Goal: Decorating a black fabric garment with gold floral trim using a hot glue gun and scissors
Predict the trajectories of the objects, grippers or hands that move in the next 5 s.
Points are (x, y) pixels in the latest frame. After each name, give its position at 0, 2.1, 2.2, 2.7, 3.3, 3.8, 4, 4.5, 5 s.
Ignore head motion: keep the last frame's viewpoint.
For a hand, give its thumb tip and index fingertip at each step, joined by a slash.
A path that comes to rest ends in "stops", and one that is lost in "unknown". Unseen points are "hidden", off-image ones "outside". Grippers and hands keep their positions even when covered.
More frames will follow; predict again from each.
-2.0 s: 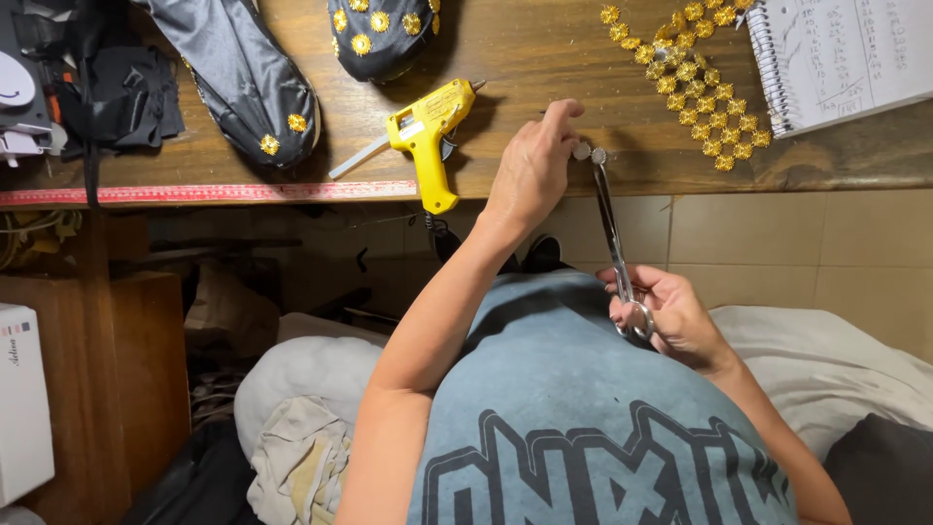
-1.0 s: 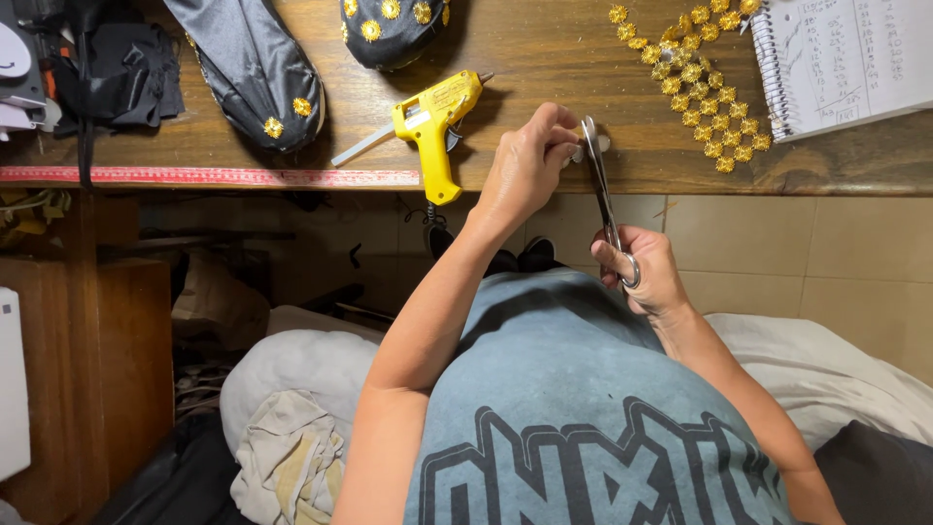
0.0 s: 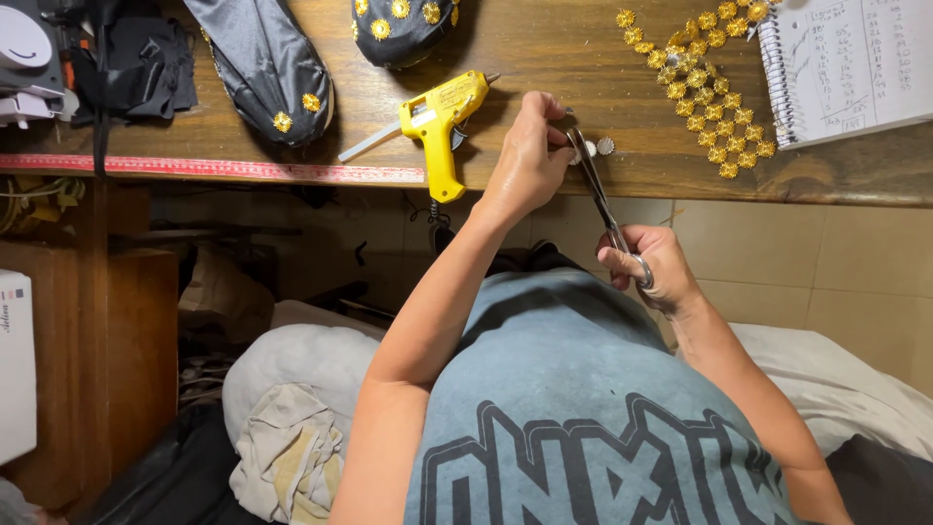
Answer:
metal scissors: (606, 213) (895, 51) (895, 51) hidden hidden hidden hidden hidden hidden
yellow hot glue gun: (440, 118) (440, 118) (440, 118) (440, 118) (440, 118) (444, 122) (471, 134) (279, 53) outside
small gold flower with silver back: (605, 146) (605, 146) (605, 146) hidden hidden outside outside outside outside
small gold flower with silver back: (573, 155) (567, 124) stops
left hand: (566, 154)/(559, 119) (552, 303)/(554, 280) (560, 312)/(565, 286) (553, 180)/(568, 146) (334, 149)/(337, 140) outside outside outside outside

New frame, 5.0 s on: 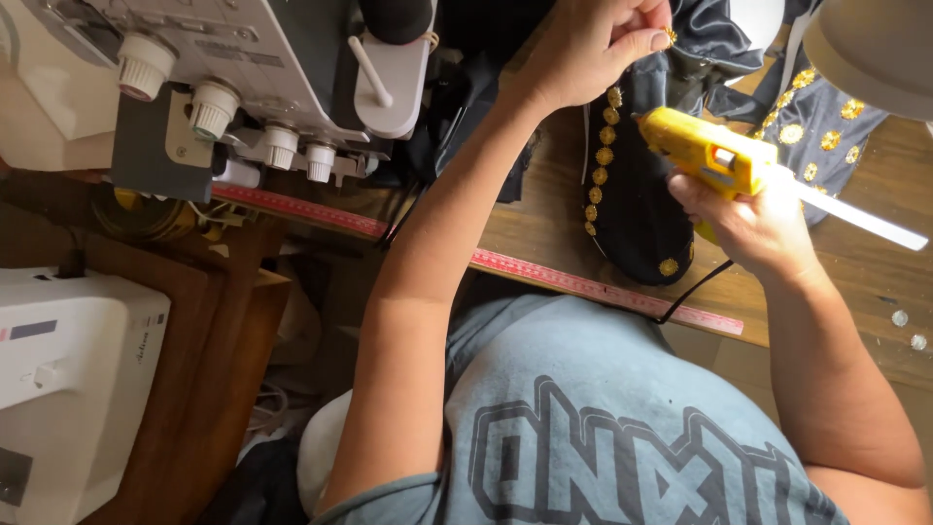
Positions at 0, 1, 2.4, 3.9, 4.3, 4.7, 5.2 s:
yellow hot glue gun: (711, 157) (717, 161) (732, 166) (751, 165) (738, 147) (731, 148) (730, 150)
small gold flower with silver back: (669, 35) (675, 36) (641, 110) hidden hidden hidden hidden
left hand: (667, 39)/(652, 44) (671, 38)/(654, 45) (636, 113)/(620, 120) (705, 84)/(712, 44) (698, 74)/(687, 63) (695, 70)/(684, 60) (685, 74)/(681, 56)
right hand: (676, 177)/(684, 178) (684, 173)/(688, 174) (704, 180)/(698, 188) (742, 179)/(727, 180) (721, 168)/(714, 180) (716, 163)/(710, 183) (721, 164)/(712, 188)

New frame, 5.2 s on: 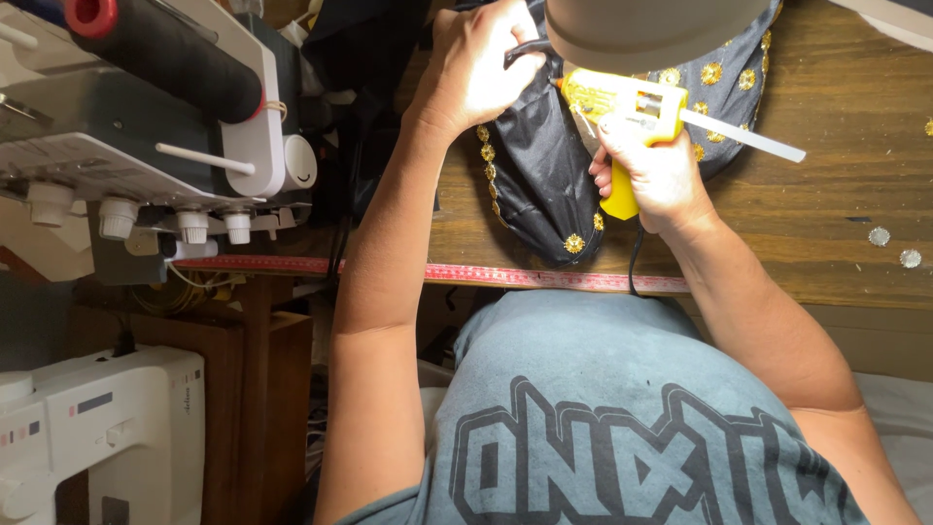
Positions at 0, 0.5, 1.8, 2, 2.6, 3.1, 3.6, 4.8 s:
yellow hot glue gun: (621, 111) (693, 147) outside outside outside outside (903, 253) (882, 244)
small gold flower with silver back: (879, 236) (879, 236) (603, 128) (561, 112) (546, 87) hidden hidden hidden
left hand: (534, 56)/(520, 42) (522, 35)/(515, 51) (630, 191)/(639, 187) (549, 117)/(537, 123) (544, 88)/(538, 101) (544, 83)/(515, 89) (522, 72)/(490, 55) unknown
right hand: (602, 130)/(605, 155) (676, 176)/(656, 153) outside/(912, 325) outside/(883, 318) (929, 322)/(863, 299) outside/(866, 296) (883, 265)/(838, 254) (857, 257)/(824, 240)

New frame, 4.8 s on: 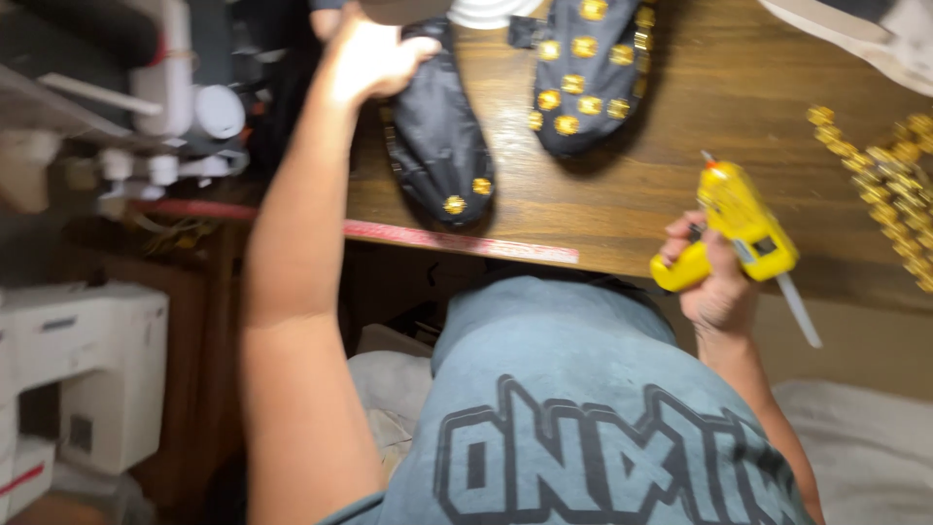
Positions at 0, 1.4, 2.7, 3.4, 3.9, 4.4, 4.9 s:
metal scissors: hidden hidden outside outside outside outside (906, 364)
yellow hot glue gun: (736, 226) (711, 188) stops
multi-row gold floral trim: (892, 190) outside (847, 207) (847, 207) (864, 226) (859, 227) (878, 222)
right hand: (711, 237)/(694, 221) (875, 146)/(880, 144) outside outside outside outside/(893, 413) (876, 401)/(868, 397)

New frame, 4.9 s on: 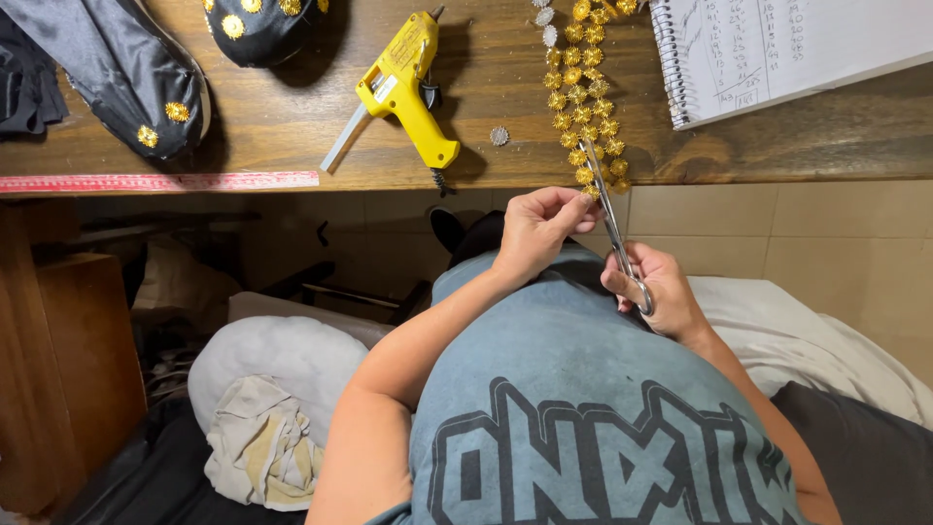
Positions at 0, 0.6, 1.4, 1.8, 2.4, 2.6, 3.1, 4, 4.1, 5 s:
metal scissors: (615, 236) (611, 210) (605, 180) (603, 180) (604, 170) (602, 154) (598, 131) (554, 40) stops
multi-row gold floral trim: (588, 105) (591, 96) (595, 89) (597, 89) (605, 89) (605, 88) (602, 35) stops
single-row gold flower strip: hidden hidden hidden hidden (575, 143) (577, 147) (562, 150) (364, 291) (328, 281) (260, 147)
left hand: (591, 195)/(595, 197) (591, 202)/(594, 204) (590, 212)/(594, 215) (582, 215)/(585, 220) (581, 224)/(584, 233) (579, 229)/(581, 235) (562, 234)/(559, 245) (347, 295)/(347, 293) (295, 286)/(291, 269) (250, 164)/(260, 152)
right hand: (602, 274)/(607, 273) (601, 241)/(601, 248) (594, 215)/(601, 227) (592, 214)/(595, 228) (588, 199)/(597, 216) (588, 185)/(594, 207) (574, 172)/(595, 187) (363, 277)/(351, 262) (352, 265)/(343, 260) (263, 148)/(274, 137)

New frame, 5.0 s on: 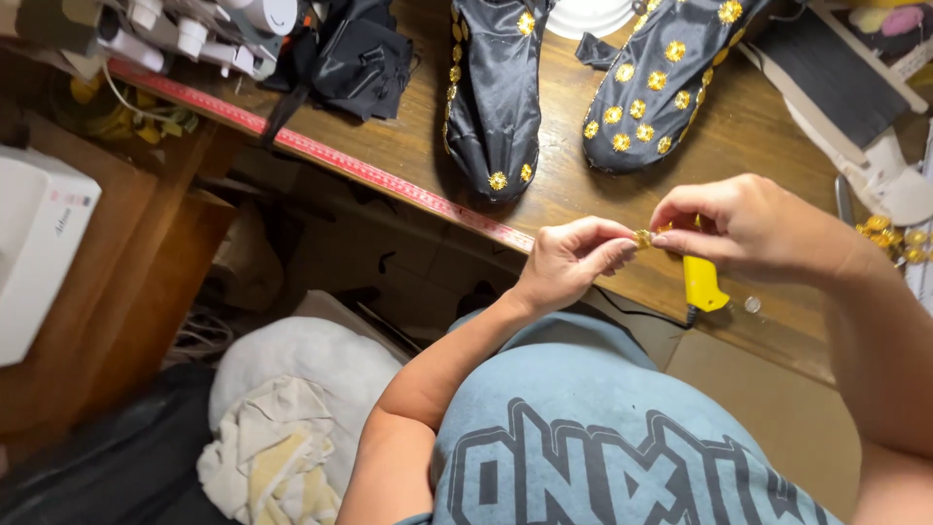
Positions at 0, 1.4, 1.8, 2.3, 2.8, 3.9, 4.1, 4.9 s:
single-row gold flower strip: (646, 238) (707, 44) (742, 101) (699, 95) (705, 104) (749, 96) (740, 97) (760, 88)
black fabric-covered shoe with many gold flowers: (663, 80) (672, 65) (720, 71) (715, 86) (731, 86) (747, 77) (747, 77) (758, 80)
left hand: (627, 245)/(632, 238) (622, 139)/(587, 108) (650, 179)/(621, 93) (653, 185)/(645, 111) (653, 186)/(666, 118) stops
right hand: (661, 244)/(664, 236) (704, 47)/(693, 24) (742, 108)/(733, 111) (709, 88)/(718, 109) (717, 102)/(718, 107) (782, 86)/(802, 59) (782, 87)/(807, 76) (823, 52)/(819, 45)

